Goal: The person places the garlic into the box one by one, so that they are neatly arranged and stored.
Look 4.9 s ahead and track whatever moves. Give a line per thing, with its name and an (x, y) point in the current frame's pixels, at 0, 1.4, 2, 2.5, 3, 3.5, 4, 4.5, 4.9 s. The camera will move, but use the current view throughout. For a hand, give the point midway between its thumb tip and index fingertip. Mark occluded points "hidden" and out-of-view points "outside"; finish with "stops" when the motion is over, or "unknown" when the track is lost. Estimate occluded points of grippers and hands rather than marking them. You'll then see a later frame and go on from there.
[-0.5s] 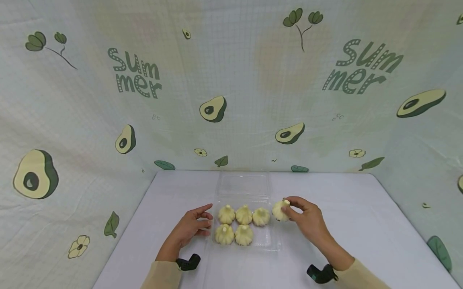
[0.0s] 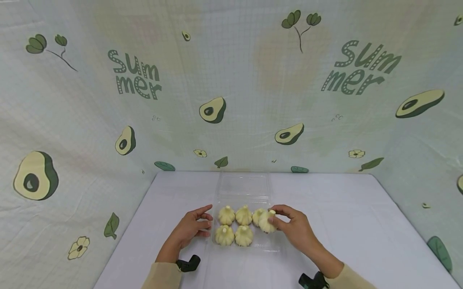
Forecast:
white garlic bulb: (268, 222) (263, 235) stops
right hand: (271, 217) (263, 233) (264, 235) (263, 234) (275, 214) (277, 209) (276, 206) stops

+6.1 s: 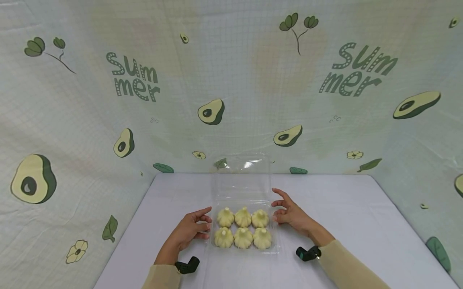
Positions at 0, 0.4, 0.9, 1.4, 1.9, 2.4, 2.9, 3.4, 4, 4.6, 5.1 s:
clear plastic clamshell box: (243, 209) (243, 210) (243, 212) (244, 215) (244, 221) stops
right hand: (275, 206) (275, 207) (275, 208) (276, 210) (275, 211) (275, 213) (275, 214) (276, 213) (278, 215) (278, 233) (279, 248)

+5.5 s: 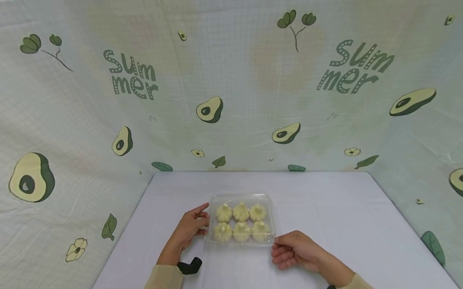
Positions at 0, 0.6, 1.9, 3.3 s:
left hand: (209, 215) (207, 223) (213, 246) (215, 243)

